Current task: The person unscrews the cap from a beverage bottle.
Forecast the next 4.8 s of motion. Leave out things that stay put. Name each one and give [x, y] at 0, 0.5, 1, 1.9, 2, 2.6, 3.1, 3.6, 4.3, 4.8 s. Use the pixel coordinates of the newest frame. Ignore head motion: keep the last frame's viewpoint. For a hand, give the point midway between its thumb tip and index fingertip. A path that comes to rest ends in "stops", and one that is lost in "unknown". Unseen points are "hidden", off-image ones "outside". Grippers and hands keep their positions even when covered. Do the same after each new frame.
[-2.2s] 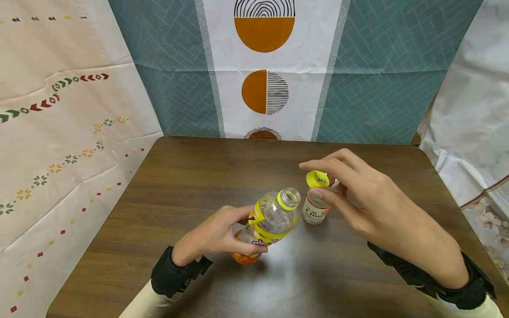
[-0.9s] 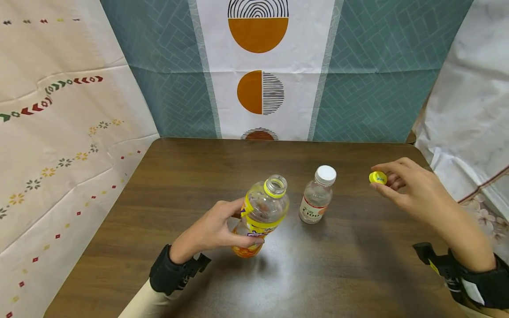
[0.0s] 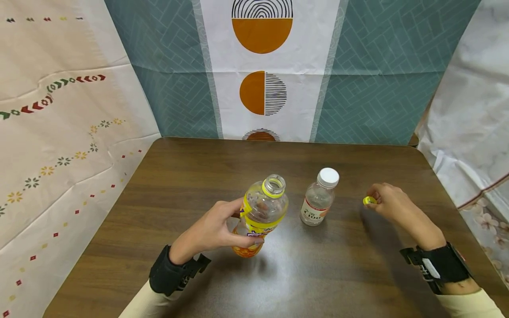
yellow bottle cap: [369, 201] [366, 206] [364, 208] [365, 212] stops
right hand: [366, 202] [362, 207] [361, 209] [368, 201] [370, 199] [379, 180] [367, 182] [321, 189] [282, 203] [266, 210]

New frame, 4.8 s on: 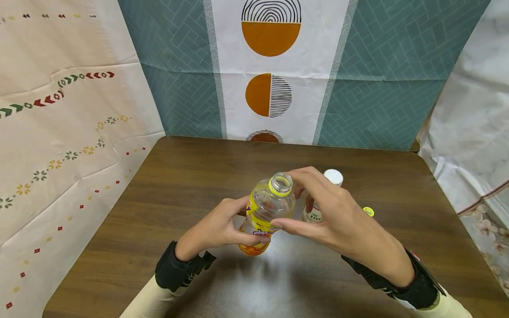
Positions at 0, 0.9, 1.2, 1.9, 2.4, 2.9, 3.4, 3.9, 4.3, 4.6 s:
yellow-labeled iced tea bottle: [266, 215] [271, 215] [278, 217] [330, 216] [376, 211] [400, 198] [402, 178] [395, 167] [386, 164] [380, 165]
left hand: [264, 224] [271, 229] [273, 228] [271, 219] [273, 215] [272, 214] unknown
right hand: [276, 206] [271, 209] [280, 209] [336, 210] [385, 209] [414, 199] [416, 175] [406, 158] [395, 155] [390, 156]

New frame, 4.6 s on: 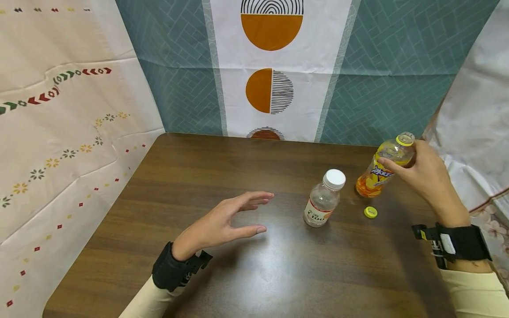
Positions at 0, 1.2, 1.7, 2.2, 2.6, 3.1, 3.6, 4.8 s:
right hand: [394, 155] [383, 160] [401, 159] [418, 164] [412, 177] [392, 186] [359, 188] [326, 185]

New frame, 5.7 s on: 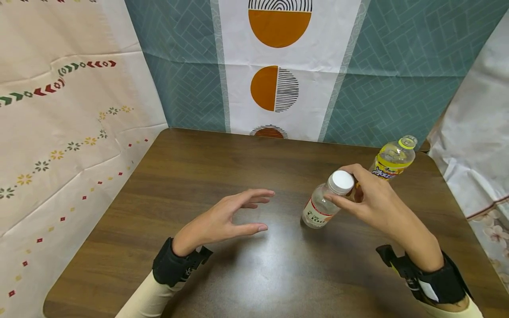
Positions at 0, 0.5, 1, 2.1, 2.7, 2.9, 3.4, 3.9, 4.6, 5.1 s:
clear bottle with red and white label: [324, 204] [316, 208] [304, 209] [276, 215] [274, 208] [274, 208] [273, 204] [272, 207] [274, 224] [275, 223]
white bottle cap: [341, 182] [337, 187] [328, 189] [299, 193] [306, 183] [307, 184] [307, 177] [305, 180] [305, 191] [306, 191]
left hand: [266, 211] [267, 212] [271, 215] [277, 221] [274, 215] [272, 214] [271, 209] [274, 212] [276, 232] [277, 231]
right hand: [332, 189] [327, 196] [316, 199] [289, 204] [299, 182] [299, 181] [300, 178] [300, 183] [297, 195] [298, 193]

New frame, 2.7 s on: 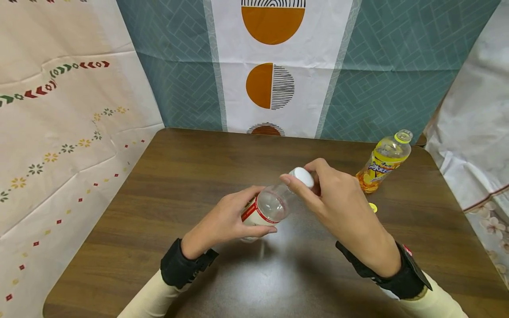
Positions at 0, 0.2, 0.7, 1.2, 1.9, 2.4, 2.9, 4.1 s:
clear bottle with red and white label: [270, 206] [270, 206] [270, 201] [268, 205] [270, 221] [272, 220] [272, 211] [272, 217]
left hand: [270, 212] [268, 211] [268, 207] [271, 209] [272, 230] [273, 229] [273, 219] [271, 223]
right hand: [294, 178] [294, 178] [295, 174] [295, 179] [293, 192] [294, 189] [309, 176] [297, 191]

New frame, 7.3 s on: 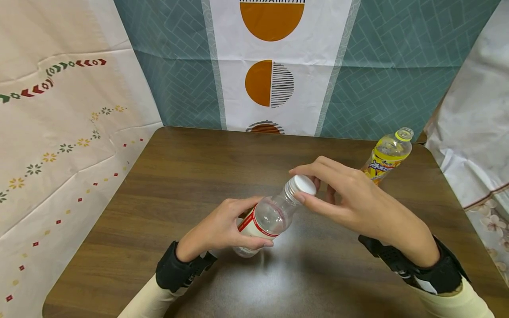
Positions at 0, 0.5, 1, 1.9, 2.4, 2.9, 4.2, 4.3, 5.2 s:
clear bottle with red and white label: [269, 219] [269, 221] [268, 218] [268, 217] [268, 220] [264, 216] [264, 209] [264, 208] [262, 205]
white bottle cap: [303, 186] [303, 189] [303, 189] [304, 187] [307, 183] [346, 176] [421, 190] [421, 191] [409, 207]
left hand: [269, 227] [269, 229] [268, 227] [268, 223] [268, 226] [264, 225] [264, 218] stops
right hand: [294, 191] [294, 192] [304, 180] [297, 190] [295, 186] [336, 179] [415, 188] [416, 190] [407, 208]

